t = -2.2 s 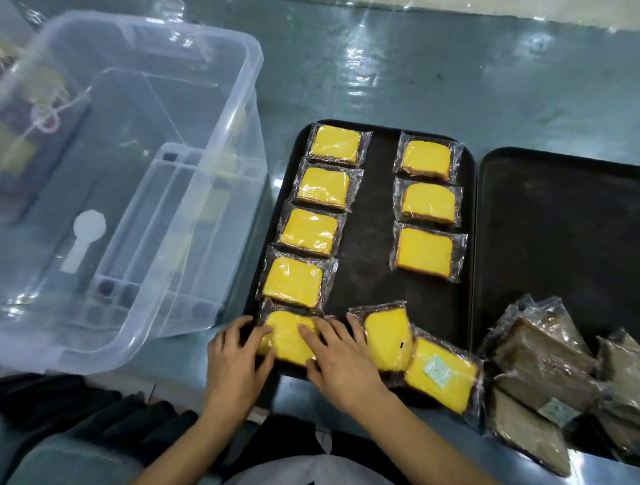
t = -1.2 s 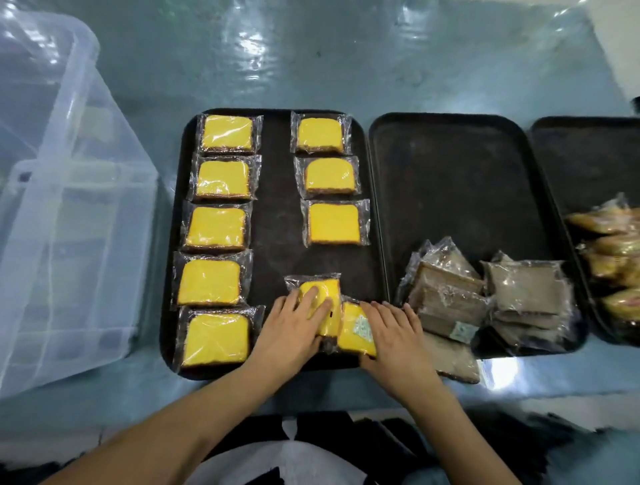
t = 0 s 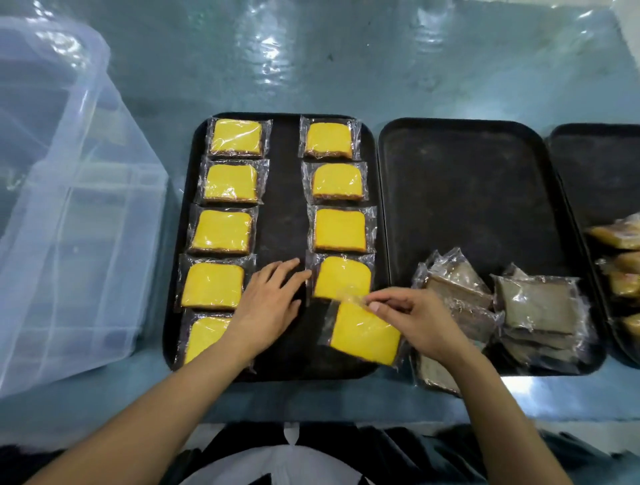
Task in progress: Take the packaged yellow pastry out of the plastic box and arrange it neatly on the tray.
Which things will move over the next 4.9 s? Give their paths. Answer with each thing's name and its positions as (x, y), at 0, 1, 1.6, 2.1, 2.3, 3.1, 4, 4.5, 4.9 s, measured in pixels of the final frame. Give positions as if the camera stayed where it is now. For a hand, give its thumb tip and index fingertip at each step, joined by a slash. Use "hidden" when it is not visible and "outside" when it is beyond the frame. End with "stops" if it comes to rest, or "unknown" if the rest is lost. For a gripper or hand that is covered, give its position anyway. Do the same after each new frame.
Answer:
wrapped yellow pastry: (366, 332) (339, 338) stops
wrapped yellow pastry: (222, 231) (222, 231) (222, 231) (222, 231) (222, 231) (222, 231) (222, 231) (220, 221) (217, 219)
left hand: (295, 305)/(303, 274) (250, 220)/(252, 198) (259, 162)/(253, 136) (258, 162)/(251, 136) (250, 185)/(245, 166) (251, 158)/(253, 135) (239, 203)/(237, 184) (238, 260)/(233, 232) (233, 260)/(229, 234)
right hand: (372, 307)/(366, 301) (332, 222)/(331, 200) (315, 162)/(320, 139) (317, 159)/(326, 136) (321, 184)/(330, 166) (317, 156)/(322, 131) (328, 201)/(333, 179) (322, 259)/(332, 229) (331, 258)/(341, 231)

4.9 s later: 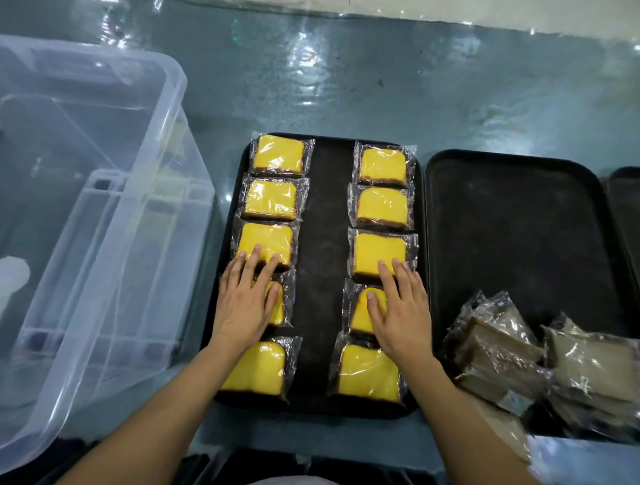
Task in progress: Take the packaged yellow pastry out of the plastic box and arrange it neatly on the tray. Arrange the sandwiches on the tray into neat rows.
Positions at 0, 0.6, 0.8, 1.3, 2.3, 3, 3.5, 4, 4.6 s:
wrapped brown sandwich: (497, 425) (497, 425) (497, 425) (497, 425) (497, 425) (497, 425) (497, 425) (497, 425) (537, 434)
left hand: (274, 284)/(272, 257) (270, 346)/(267, 309) (265, 343)/(264, 305) (280, 344)/(278, 305) (288, 276)/(288, 246) (291, 223)/(288, 200) (330, 247)/(330, 223) (468, 406)/(471, 369) (512, 431)/(520, 420)
right hand: (373, 291)/(385, 263) (361, 350)/(372, 312) (365, 351)/(374, 312) (344, 346)/(361, 305) (357, 283)/(372, 251) (361, 231)/(374, 206) (384, 239)/(397, 207) (543, 356)/(546, 327) (602, 398)/(578, 388)

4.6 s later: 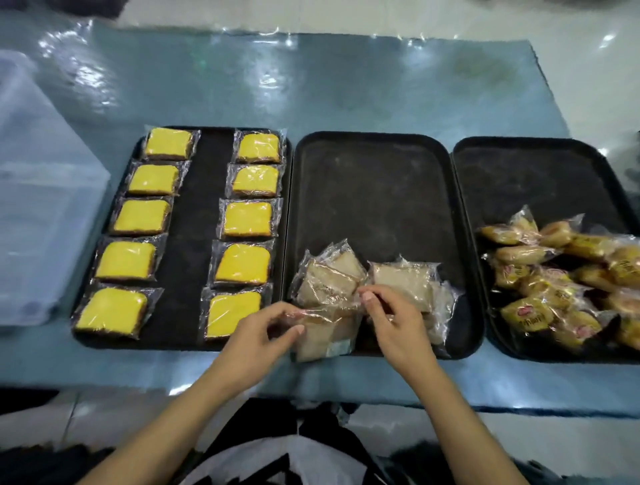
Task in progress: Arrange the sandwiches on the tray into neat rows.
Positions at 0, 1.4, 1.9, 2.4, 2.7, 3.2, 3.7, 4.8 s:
wrapped brown sandwich: (325, 333) (410, 158) stops
wrapped brown sandwich: hidden hidden hidden (340, 302) (334, 309) (330, 274) (330, 222) (324, 151)
left hand: (300, 330)/(306, 320) (400, 167)/(396, 142) (399, 180)/(398, 162) (315, 280)/(319, 258) (318, 325)/(309, 277) (340, 285)/(324, 247) (312, 220)/(316, 212) (331, 185)/(325, 164)
right hand: (366, 294)/(355, 291) (429, 163)/(443, 142) (420, 179)/(421, 159) (378, 244)/(375, 229) (347, 294)/(350, 288) (342, 264)/(354, 263) (351, 226)/(354, 214) (341, 180)/(340, 154)

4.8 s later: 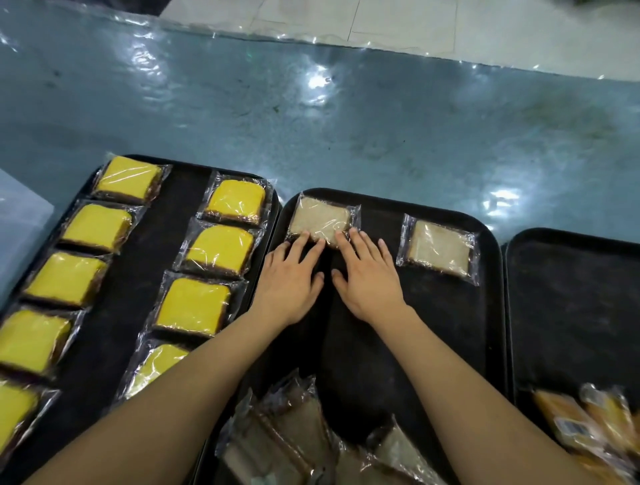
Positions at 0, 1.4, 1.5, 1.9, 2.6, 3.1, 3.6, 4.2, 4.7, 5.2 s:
wrapped brown sandwich: (262, 455) (229, 451) (217, 427) (316, 375) (420, 312) (403, 310) (445, 319) (445, 304) stops
left hand: (320, 273)/(319, 239) outside/(221, 455) (197, 475)/(192, 435) (272, 392)/(275, 364) (413, 364)/(420, 334) (384, 363)/(400, 342) (439, 284)/(440, 257) (363, 302)/(378, 271) outside/(298, 457) outside/(366, 461)
right hand: (335, 267)/(341, 228) (263, 434)/(257, 430) (274, 417)/(277, 398) (349, 386)/(365, 347) (440, 333)/(443, 299) (422, 354)/(415, 318) (432, 357)/(450, 319) (427, 342)/(448, 305) (363, 430)/(355, 401) outside

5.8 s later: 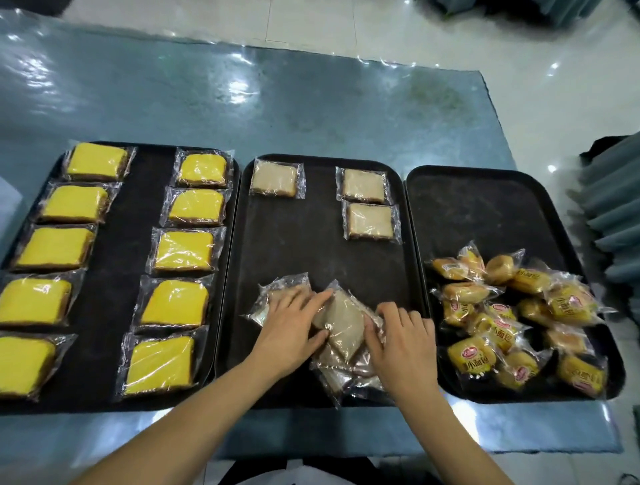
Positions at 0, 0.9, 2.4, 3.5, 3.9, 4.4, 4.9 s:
wrapped brown sandwich: (342, 322) (274, 212) (269, 214) stops
wrapped brown sandwich: hidden (336, 309) (387, 323) (380, 270) stops
wrapped brown sandwich: (285, 300) (285, 300) (285, 300) (285, 300) (289, 308) (261, 286) (271, 257)
wrapped brown sandwich: hidden hidden (358, 340) (331, 369) stops
left hand: (327, 331)/(329, 288) (271, 230)/(259, 203) (369, 365)/(364, 366) (370, 292)/(367, 266) (302, 351)/(297, 304) (242, 302)/(252, 302) (258, 290)/(257, 265)
right hand: (371, 321)/(383, 320) (284, 233)/(294, 212) (416, 309)/(423, 301) (386, 294)/(393, 270) (367, 294)/(372, 266) (312, 301)/(317, 277) (293, 278)/(292, 257)

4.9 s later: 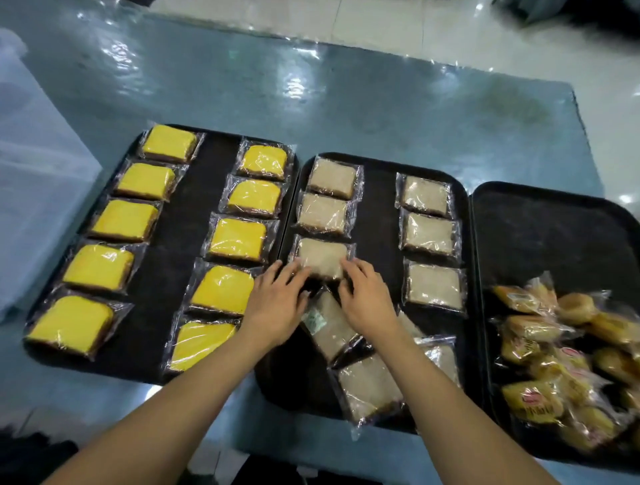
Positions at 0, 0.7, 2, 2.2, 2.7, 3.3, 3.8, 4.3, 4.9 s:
wrapped brown sandwich: (329, 324) (325, 328) (312, 307) stops
wrapped brown sandwich: (438, 366) (438, 366) (431, 368) (434, 371) (293, 360) stops
wrapped brown sandwich: (405, 328) (405, 328) (405, 328) (405, 328) (405, 328) (405, 348) (437, 337) (452, 342) (443, 347)
wrapped brown sandwich: (369, 386) (369, 386) (369, 386) (369, 386) (369, 386) (374, 386) (379, 386) (412, 422) (448, 432)
left hand: (306, 290)/(307, 264) (322, 381)/(313, 323) (312, 358)/(319, 322) (304, 360)/(320, 325) (273, 357)/(286, 328) (341, 393)/(345, 362) (376, 426)/(361, 364) (418, 450)/(408, 406) (410, 392)/(423, 367)
right hand: (342, 283)/(343, 261) (348, 326)/(354, 328) (433, 382)/(473, 361) (446, 380)/(463, 361) (309, 365)/(305, 335) (409, 358)/(423, 336) (454, 364)/(451, 373) (439, 418)/(438, 403) (483, 422)/(477, 412)

